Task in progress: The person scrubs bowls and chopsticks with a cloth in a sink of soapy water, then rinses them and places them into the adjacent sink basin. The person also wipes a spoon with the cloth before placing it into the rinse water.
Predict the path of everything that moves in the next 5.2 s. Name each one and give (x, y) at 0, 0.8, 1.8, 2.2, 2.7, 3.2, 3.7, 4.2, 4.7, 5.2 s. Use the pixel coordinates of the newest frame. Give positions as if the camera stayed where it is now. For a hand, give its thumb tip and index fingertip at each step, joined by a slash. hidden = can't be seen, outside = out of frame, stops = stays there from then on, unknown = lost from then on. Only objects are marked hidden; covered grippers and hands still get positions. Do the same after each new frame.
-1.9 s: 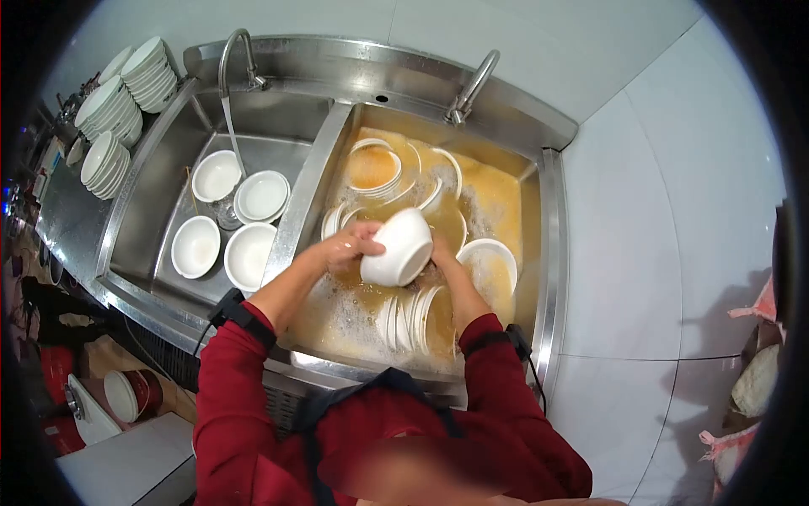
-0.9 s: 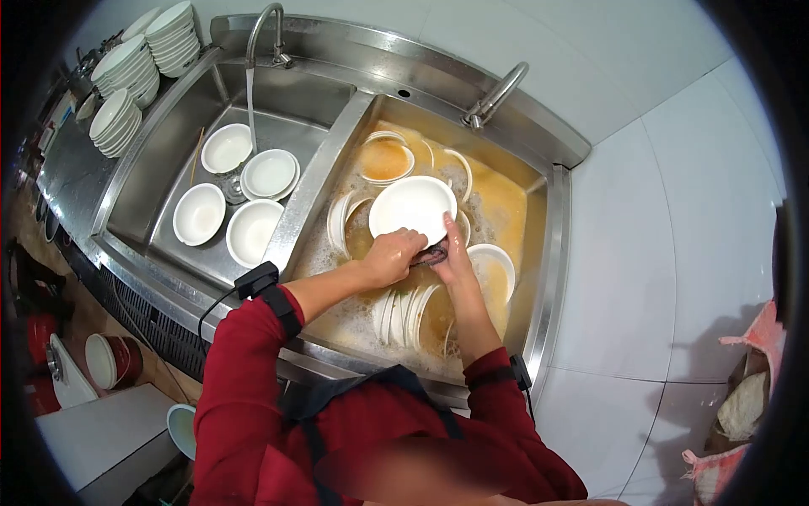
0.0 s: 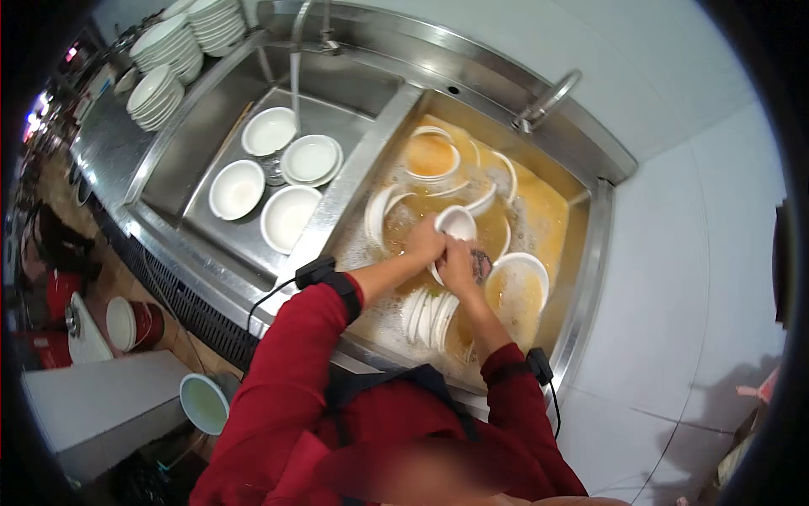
pink-grey dishcloth: (479, 264) (495, 283) (505, 286) (467, 258) (435, 254) (451, 256) (467, 257) (456, 230) (462, 271) (436, 266)
white ceramic bowl: (454, 235) (296, 166) (306, 154) stops
white ceramic bowl: (517, 283) (522, 281) (497, 263) (457, 246) (436, 254) (461, 240) (427, 236) (427, 231) (435, 223) (261, 172)
left hand: (444, 231)/(439, 220) (273, 164)/(269, 151) (491, 233)/(484, 242) (442, 232)/(451, 221) (424, 207)/(445, 229) (449, 204)/(457, 219) (416, 215)/(421, 216) (417, 213)/(420, 211) (421, 210)/(431, 202) (244, 166)/(243, 162)
right hand: (443, 256)/(443, 238) (490, 292)/(509, 284) (503, 279)/(504, 278) (465, 264)/(466, 241) (434, 284)/(440, 244) (503, 226)/(485, 219) (464, 242)/(461, 248) (461, 228)/(461, 238) (462, 231)/(452, 236) (406, 274)/(416, 264)

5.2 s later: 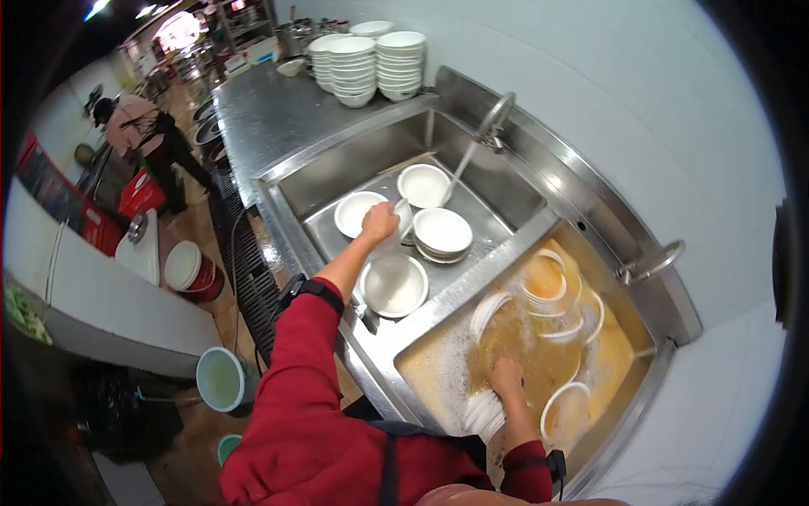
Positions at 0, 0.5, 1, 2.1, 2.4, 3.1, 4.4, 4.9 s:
pink-grey dishcloth: (513, 373) (493, 360) (554, 366) (542, 387) (539, 392) (523, 374) (535, 398) (517, 385)
white ceramic bowl: (396, 225) (375, 241) (380, 236) stops
white ceramic bowl: hidden hidden (540, 346) (529, 365) (527, 355) (510, 349) (538, 357) (547, 332)
left hand: (394, 216)/(392, 211) (387, 240)/(389, 237) (545, 328)/(539, 332) (530, 325)/(524, 338) (538, 319)/(542, 330) (506, 332)/(508, 330) (533, 362)/(552, 346) (522, 339)/(532, 319)
right hand: (485, 370)/(496, 365) (492, 367)/(498, 366) (557, 344)/(555, 345) (543, 364)/(536, 360) (560, 357)/(559, 354) (532, 343)/(535, 334) (547, 367)/(546, 361) (542, 356)/(530, 359)

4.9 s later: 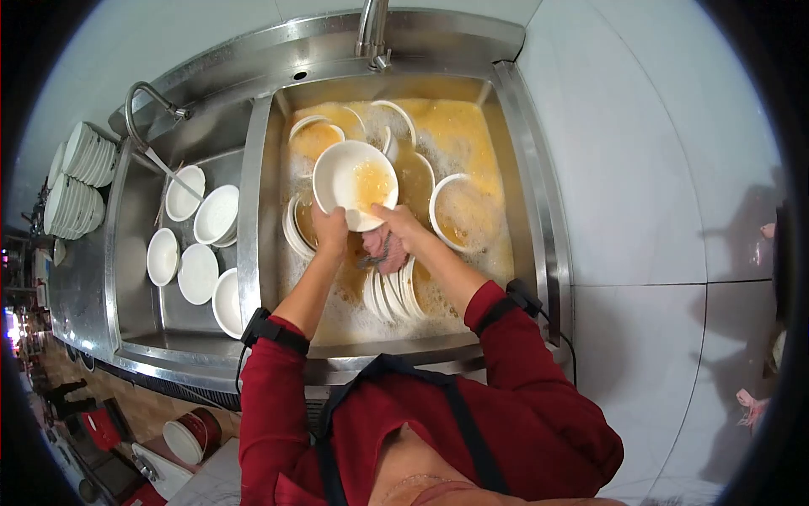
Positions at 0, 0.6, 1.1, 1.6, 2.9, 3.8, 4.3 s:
pink-grey dishcloth: (384, 249) (362, 224) (366, 228) (376, 225) (369, 228) (364, 223) (350, 197)
white ceramic bowl: (355, 185) (353, 203) (347, 198) (348, 202) (342, 173) (335, 209) (342, 215)
left hand: (341, 215)/(334, 190) (328, 211)/(334, 205) (320, 199)/(321, 192) (321, 205)/(326, 198) (334, 208)/(303, 175) (315, 226)/(308, 193) (323, 230)/(324, 202)
right hand: (373, 206)/(370, 219) (347, 248)/(336, 228) (347, 262)/(332, 240) (342, 249)/(337, 241) (356, 195)/(354, 194) (365, 220)/(358, 209) (359, 210)/(352, 199)

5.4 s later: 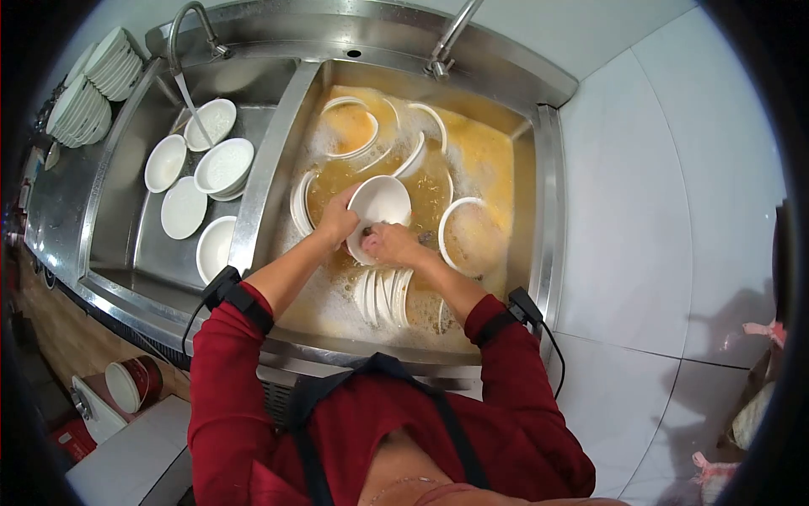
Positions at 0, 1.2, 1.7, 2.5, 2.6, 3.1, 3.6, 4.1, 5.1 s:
pink-grey dishcloth: (372, 240) hidden hidden hidden (405, 249) (471, 237) (422, 205) (425, 210) (431, 220)
white ceramic bowl: (378, 218) (365, 217) (376, 210) (377, 225) (366, 218) (179, 194) (178, 205) stops
left hand: (353, 218)/(365, 187) (354, 186)/(357, 206) (344, 172)/(363, 181) (370, 220)/(375, 214) (350, 210)/(358, 202) (164, 185)/(162, 184) (189, 187)/(185, 184) (301, 201)/(306, 192) (348, 208)/(346, 205)
right hand: (378, 245)/(384, 236) (369, 253)/(374, 235) (419, 186)/(418, 191) (385, 189)/(371, 192) (388, 215)/(382, 224) (478, 209)/(471, 220) (396, 230)/(406, 216) (406, 219)/(411, 213) (414, 221)/(410, 210)

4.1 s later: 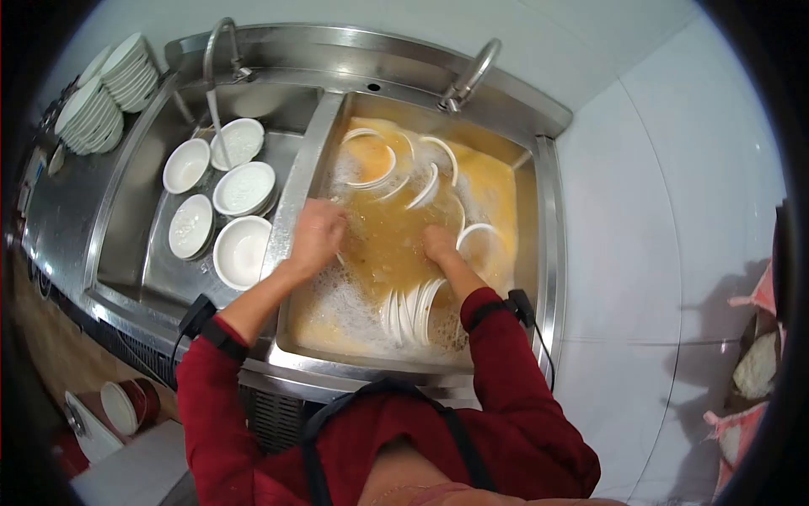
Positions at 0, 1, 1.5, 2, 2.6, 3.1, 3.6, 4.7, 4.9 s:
pink-grey dishcloth: (443, 235) (448, 244) (433, 246) (389, 279) (396, 295) (405, 283) (414, 253) (386, 223) (396, 243)
white ceramic bowl: hidden (400, 254) (395, 254) (402, 241) (389, 247) (398, 250) (380, 249) (370, 243) (369, 242)
left hand: (338, 223)/(343, 216) (373, 234)/(370, 230) (372, 213)/(371, 208) (371, 222)/(371, 218) (379, 230)/(374, 232) (382, 211)/(393, 225) (354, 215)/(366, 216) (350, 223)/(352, 222) (356, 228)/(356, 221)
right hand: (423, 244)/(426, 239) (433, 246)/(429, 235) (419, 232)/(424, 230) (380, 272)/(371, 265) (381, 285)/(378, 267) (404, 254)/(400, 247) (415, 236)/(414, 230) (388, 226)/(387, 217) (397, 235)/(395, 233)

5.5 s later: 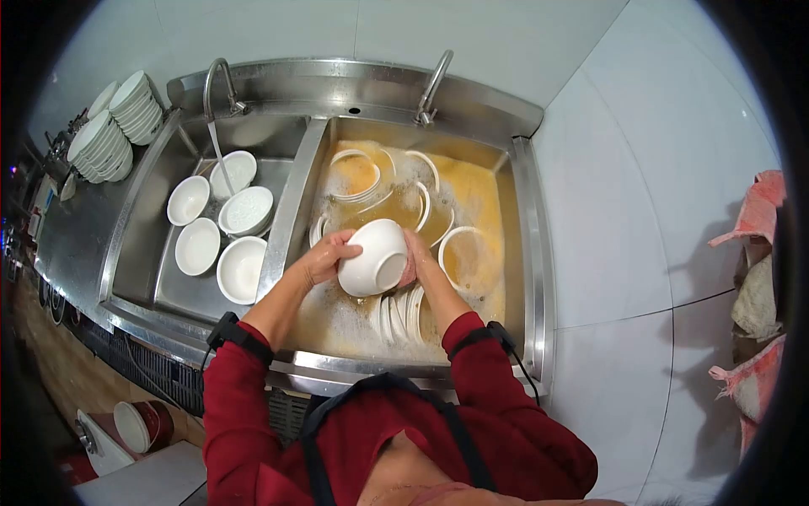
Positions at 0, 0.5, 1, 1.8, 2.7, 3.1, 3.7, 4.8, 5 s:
pink-grey dishcloth: (408, 269) (377, 279) (385, 255) (388, 276) (414, 251) (414, 254) (405, 241) (374, 217) (402, 267)
white ceramic bowl: (374, 258) (356, 227) (249, 191) (235, 276) stops
white ceramic bowl: hidden hidden hidden (365, 260) (387, 253) (383, 249) (351, 241) (369, 258) (396, 236)
left hand: (365, 248)/(372, 242) (339, 200)/(344, 203) (231, 186)/(230, 179) (262, 251)/(258, 254) (366, 236)/(377, 246) (358, 220)/(377, 239) (331, 218)/(337, 221) (369, 236)/(373, 230) (380, 251)/(387, 242)
right hand: (397, 227)/(384, 233) (382, 244)/(379, 252) (382, 244)/(386, 243) (369, 264)/(370, 259) (367, 242)/(382, 219) (372, 281)/(368, 255) (403, 250)/(403, 237) (365, 227)/(373, 209) (415, 212)/(390, 222)

